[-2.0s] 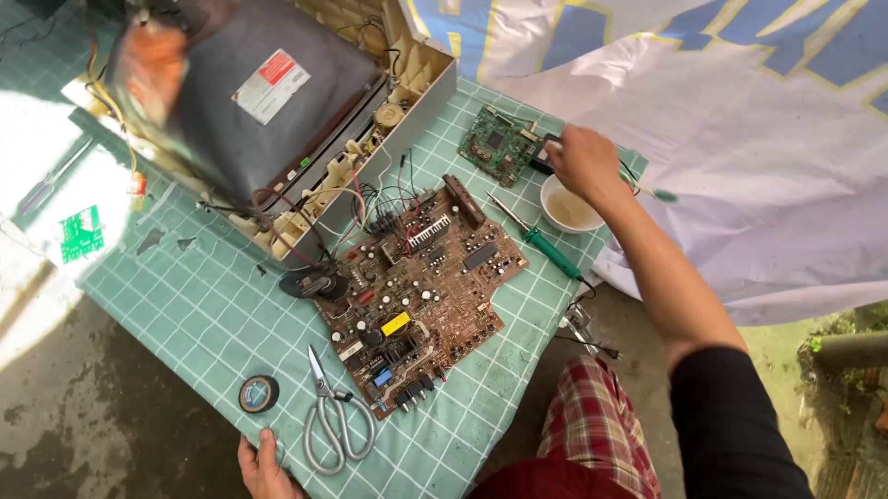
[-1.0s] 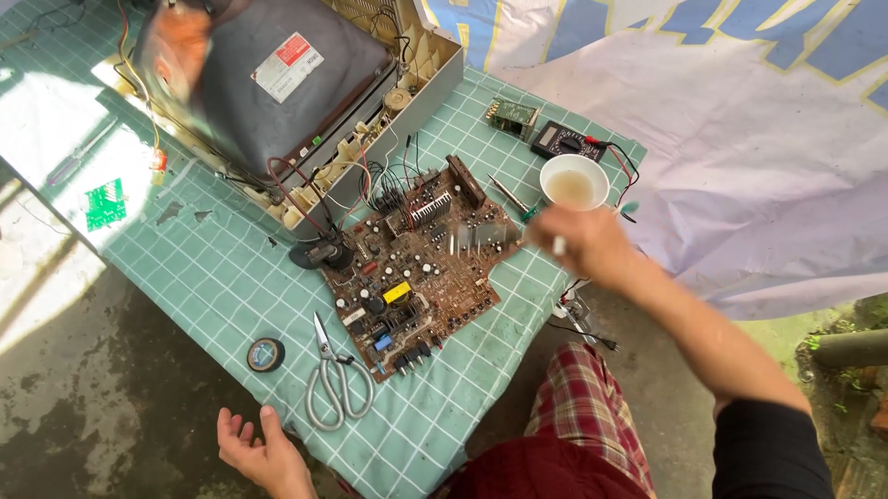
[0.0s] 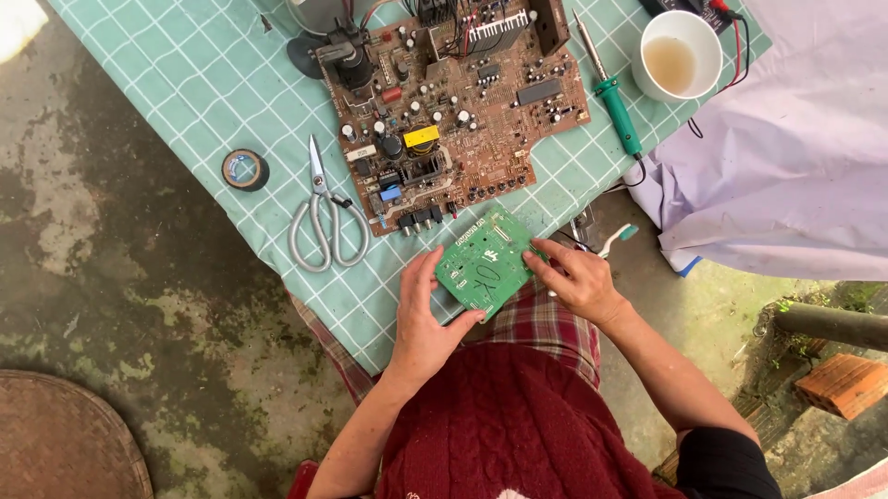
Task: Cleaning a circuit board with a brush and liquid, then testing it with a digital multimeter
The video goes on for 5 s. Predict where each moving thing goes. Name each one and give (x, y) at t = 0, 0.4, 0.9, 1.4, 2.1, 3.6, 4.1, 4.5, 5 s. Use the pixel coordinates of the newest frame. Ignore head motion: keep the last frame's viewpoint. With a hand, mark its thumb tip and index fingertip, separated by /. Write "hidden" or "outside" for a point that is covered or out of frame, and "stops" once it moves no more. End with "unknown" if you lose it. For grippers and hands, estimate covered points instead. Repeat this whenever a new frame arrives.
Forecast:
small green circuit board: (487, 262) (480, 251) stops
green and white toothbrush: (598, 256) (605, 247) (761, 216) (771, 99) (773, 91) (550, 260) (552, 271) (537, 246) (533, 246)
left hand: (487, 315)/(440, 245) (471, 295)/(437, 246) (488, 310)/(443, 252) (492, 308)/(447, 253) (496, 310)/(446, 248) (492, 304)/(446, 247) stops
right hand: (537, 263)/(529, 255) (536, 249)/(520, 244) (732, 187)/(757, 172) (842, 103)/(782, 110) (829, 89)/(791, 93) (579, 269)/(579, 275) (580, 278)/(580, 284) (564, 256)/(565, 264) (555, 252)/(557, 265)

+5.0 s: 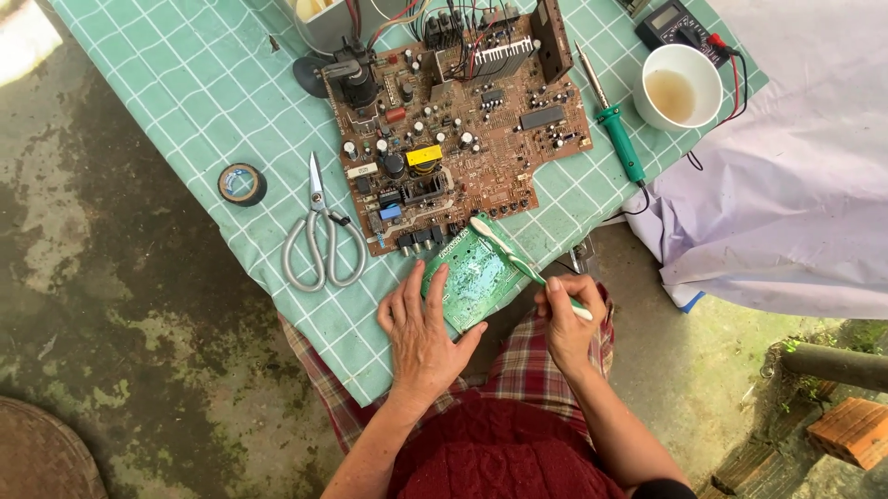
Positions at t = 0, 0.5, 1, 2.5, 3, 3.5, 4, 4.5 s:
green and white toothbrush: (530, 270) (524, 273) (523, 277) (539, 268) (547, 276) (528, 269) (510, 288) (522, 319)
right hand: (551, 276)/(553, 289) (545, 282)/(546, 295) (544, 284)/(543, 297) (561, 277)/(558, 291) (568, 283)/(567, 297) (548, 278)/(546, 291) (529, 296)/(527, 311) (543, 325)/(542, 340)

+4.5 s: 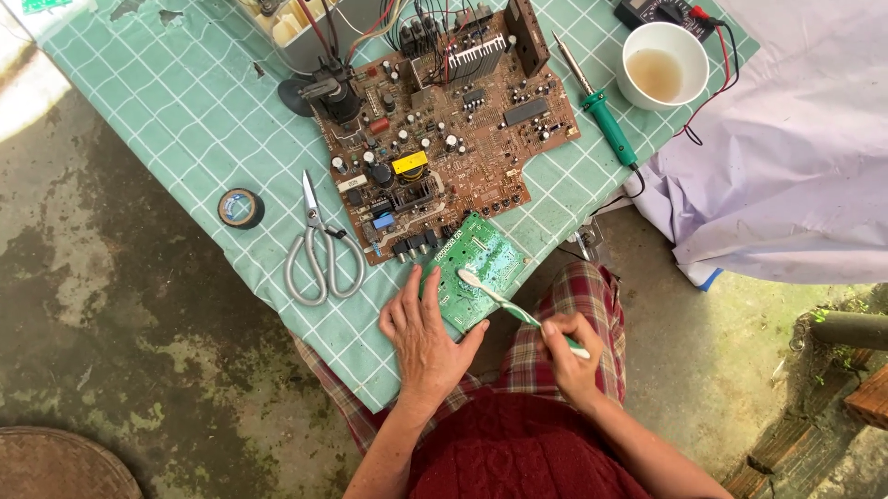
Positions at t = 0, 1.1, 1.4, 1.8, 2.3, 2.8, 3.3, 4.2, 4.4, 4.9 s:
green and white toothbrush: (523, 316) (557, 287) (573, 316) (587, 308) (593, 317) (542, 308) (553, 302) (538, 321) (522, 283) (512, 277)
right hand: (544, 320)/(545, 335) (582, 306)/(585, 317) (597, 333)/(598, 341) (610, 323)/(611, 330) (624, 326)/(626, 334) (567, 314)/(567, 325) (575, 308)/(570, 324) (562, 331)/(565, 345) (540, 290)/(540, 303) (534, 284)/(534, 303)

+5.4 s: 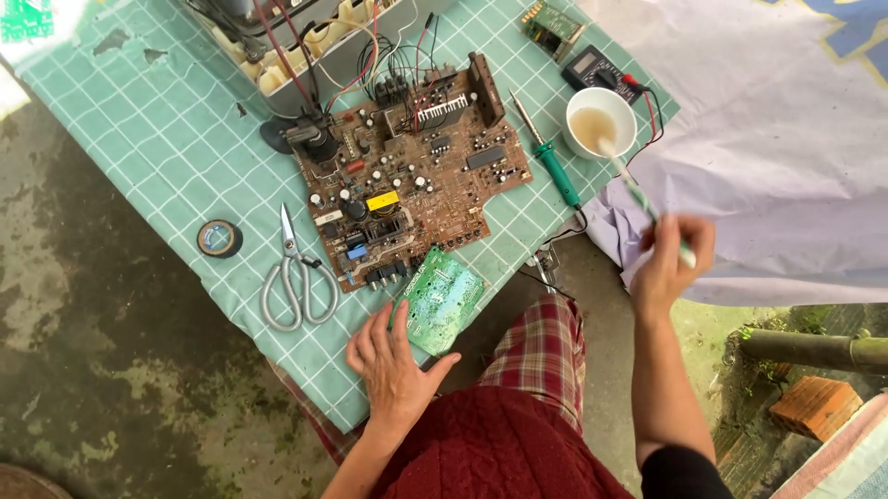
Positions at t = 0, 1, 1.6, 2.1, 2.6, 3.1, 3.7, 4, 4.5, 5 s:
small green circuit board: (438, 301) (461, 294) (448, 299) (444, 294) (440, 295) (435, 295) (433, 298) (439, 295) (438, 299) (431, 301)
green and white toothbrush: (645, 202) (653, 146) (629, 249) (521, 290) (510, 294) (509, 301) (539, 328) (479, 311) (490, 279) (630, 199)
left hand: (461, 356)/(404, 302) (440, 361)/(492, 272) (456, 358)/(475, 264) (470, 345)/(436, 256) (468, 344)/(414, 271) (459, 347)/(403, 271) (426, 288)/(400, 258) (406, 281)/(398, 258) (395, 280)/(392, 258) (404, 279)/(408, 278)
right hand: (667, 216)/(666, 221) (674, 152)/(664, 152) (679, 242)/(656, 251) (549, 286)/(540, 291) (532, 300)/(530, 302) (532, 307)/(528, 308) (567, 323)/(564, 331) (500, 316)/(502, 315) (511, 279)/(510, 287) (655, 211)/(647, 212)

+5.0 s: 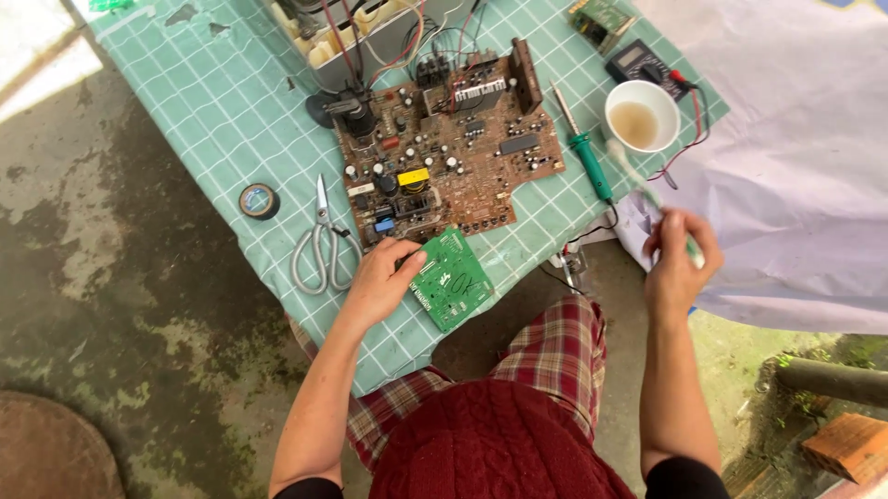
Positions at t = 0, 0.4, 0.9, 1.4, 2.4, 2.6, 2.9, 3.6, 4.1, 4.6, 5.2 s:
small green circuit board: (445, 280) (434, 286) (419, 283) stops
green and white toothbrush: (653, 201) (677, 149) (595, 251) (480, 285) (485, 280) (500, 331) (481, 331) (516, 327) (516, 326) (499, 299) (495, 333)
left hand: (421, 256)/(426, 256) (388, 285)/(400, 277) (390, 311)/(394, 297) (400, 321)/(395, 297) stops
right hand: (677, 215)/(669, 215) (695, 140)/(694, 153) (626, 241)/(630, 253) (494, 295)/(499, 305) (499, 289)/(501, 300) (516, 340)/(520, 351) (494, 338)/(497, 346) (529, 339)/(529, 341) (533, 336)/(534, 346) (515, 309)/(516, 320) (513, 341)/(514, 350)

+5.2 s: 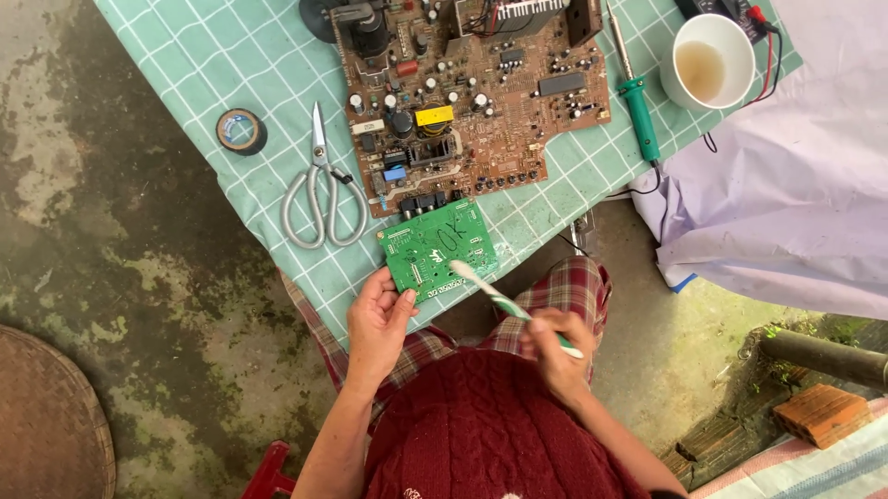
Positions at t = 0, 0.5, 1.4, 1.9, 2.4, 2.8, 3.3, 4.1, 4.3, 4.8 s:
green and white toothbrush: (515, 309) (501, 303) (528, 299) (531, 301) (539, 298) (547, 286) (542, 299) (522, 253) (547, 305) (533, 260)
right hand: (535, 319)/(535, 328) (522, 310)/(524, 318) (551, 303)/(553, 309) (553, 303)/(554, 308) (559, 303)/(561, 305) (569, 292)/(571, 298) (566, 306)/(570, 311) (543, 262)/(544, 272) (567, 314)/(567, 323) (553, 270)/(553, 277)

